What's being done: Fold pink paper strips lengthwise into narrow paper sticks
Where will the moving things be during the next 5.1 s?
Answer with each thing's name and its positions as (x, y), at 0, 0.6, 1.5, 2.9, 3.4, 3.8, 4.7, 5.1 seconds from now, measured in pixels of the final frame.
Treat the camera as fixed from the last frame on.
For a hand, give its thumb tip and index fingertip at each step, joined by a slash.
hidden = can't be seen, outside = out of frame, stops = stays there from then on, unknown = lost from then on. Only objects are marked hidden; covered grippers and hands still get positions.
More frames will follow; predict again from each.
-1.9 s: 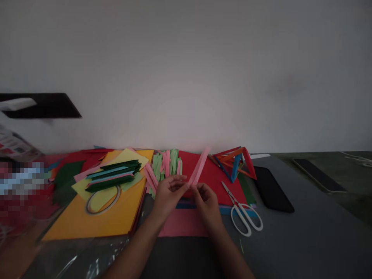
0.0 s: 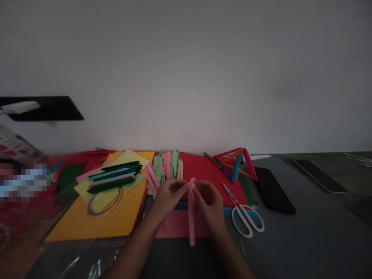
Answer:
pink paper strip: (191, 212) (194, 212) (187, 214) (195, 218) (192, 219) (189, 221) (191, 221) (182, 217)
left hand: (189, 185)/(189, 185) (191, 185)/(192, 187) (193, 187)/(193, 188) (191, 184)/(193, 186) (191, 186)/(193, 188) (188, 184)/(190, 188) (193, 188)/(195, 191) (192, 187)/(194, 190)
right hand: (193, 190)/(195, 185) (193, 190)/(193, 181) (195, 189)/(194, 191) (199, 189)/(195, 190) (194, 189)/(193, 194) (193, 190)/(192, 196) (199, 188)/(197, 190) (197, 190)/(194, 190)

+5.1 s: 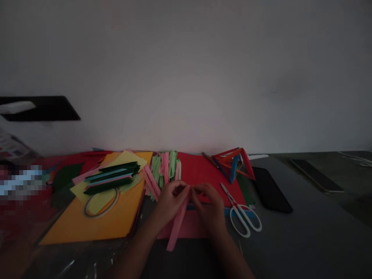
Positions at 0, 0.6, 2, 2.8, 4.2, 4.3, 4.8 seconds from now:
pink paper strip: (180, 218) (176, 220) (202, 180) stops
left hand: (190, 187)/(192, 190) (188, 185)/(189, 189) (186, 184)/(188, 181) (185, 185)/(189, 180) (192, 188)/(194, 183) (192, 188)/(194, 183) (193, 189)/(196, 186)
right hand: (195, 191)/(192, 191) (192, 196)/(187, 191) (210, 185)/(211, 180) (190, 193)/(187, 189) (194, 188)/(195, 190) stops

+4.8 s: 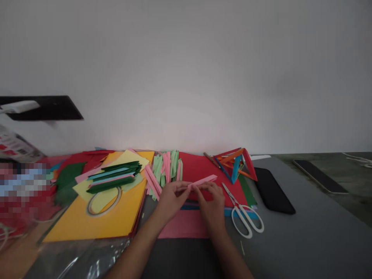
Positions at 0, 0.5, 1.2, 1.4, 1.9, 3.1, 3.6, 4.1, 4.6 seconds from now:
pink paper strip: (202, 181) (204, 178) (200, 174) (201, 175) (204, 179) (205, 177) (210, 174) (209, 177) (203, 180)
left hand: (195, 189)/(197, 186) (191, 185)/(193, 182) (187, 182)/(187, 178) (188, 183)/(189, 179) (190, 184)/(190, 180) (189, 184)/(190, 184) (190, 183)/(193, 185) (191, 185)/(191, 184) (192, 188)/(193, 185)
right hand: (195, 187)/(197, 190) (195, 187)/(198, 196) (203, 186)/(199, 192) (194, 190)/(197, 182) (193, 189)/(193, 188) (198, 185)/(205, 182) (198, 186)/(198, 188) (198, 185)/(197, 192) (193, 192)/(193, 187)

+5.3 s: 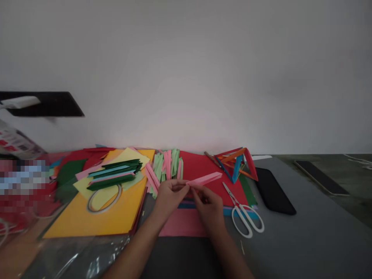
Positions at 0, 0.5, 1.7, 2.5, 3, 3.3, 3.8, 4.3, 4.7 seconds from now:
pink paper strip: (204, 180) (206, 177) (212, 177) (212, 178) (215, 186) (214, 196) (180, 216) (188, 209) (188, 209)
left hand: (191, 187)/(192, 183) (189, 183)/(189, 182) (196, 187)/(196, 190) (198, 189)/(197, 193) (195, 186)/(194, 190) (191, 182)/(190, 188) (188, 180)/(185, 190) (191, 184)/(192, 187) (195, 187)/(196, 188)
right hand: (194, 191)/(191, 187) (197, 187)/(202, 182) (197, 185)/(198, 197) (199, 185)/(200, 196) (197, 187)/(198, 181) (193, 191)/(197, 183) (190, 194)/(189, 189) (194, 188)/(197, 182) (199, 186)/(199, 180)

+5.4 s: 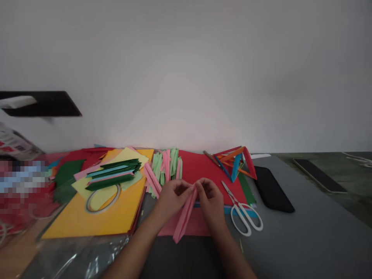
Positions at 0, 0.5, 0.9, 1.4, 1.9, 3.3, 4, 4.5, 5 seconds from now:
pink paper strip: (185, 212) (187, 210) (184, 208) (194, 213) (193, 211) (189, 214) (190, 212) (182, 216) (180, 217)
left hand: (194, 187)/(195, 191) (192, 185)/(194, 187) (190, 184)/(191, 185) (190, 183)/(191, 184) (193, 185)/(195, 184) (191, 184)/(193, 184) (194, 187)/(194, 186) stops
right hand: (199, 183)/(198, 185) (198, 184)/(202, 179) (190, 190)/(193, 175) (191, 190)/(191, 178) (194, 186)/(192, 189) (194, 186)/(193, 189) (196, 187)/(194, 189) (195, 188)/(194, 189) (196, 189)/(194, 193)

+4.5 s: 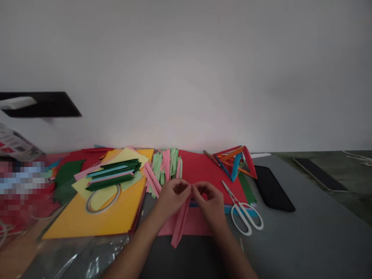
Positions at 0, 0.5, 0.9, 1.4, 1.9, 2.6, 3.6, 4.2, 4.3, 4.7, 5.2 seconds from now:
pink paper strip: (182, 215) (180, 217) (178, 217) (177, 212) (179, 208) (180, 206) (190, 181) (186, 178) stops
left hand: (192, 187)/(193, 190) (191, 186)/(193, 189) (190, 185)/(192, 188) (190, 184)/(192, 189) (194, 188)/(196, 187) (195, 188)/(197, 186) (189, 180)/(190, 178) (188, 178)/(190, 181) (187, 178)/(190, 180) (189, 180)/(191, 181) (190, 182)/(191, 181)

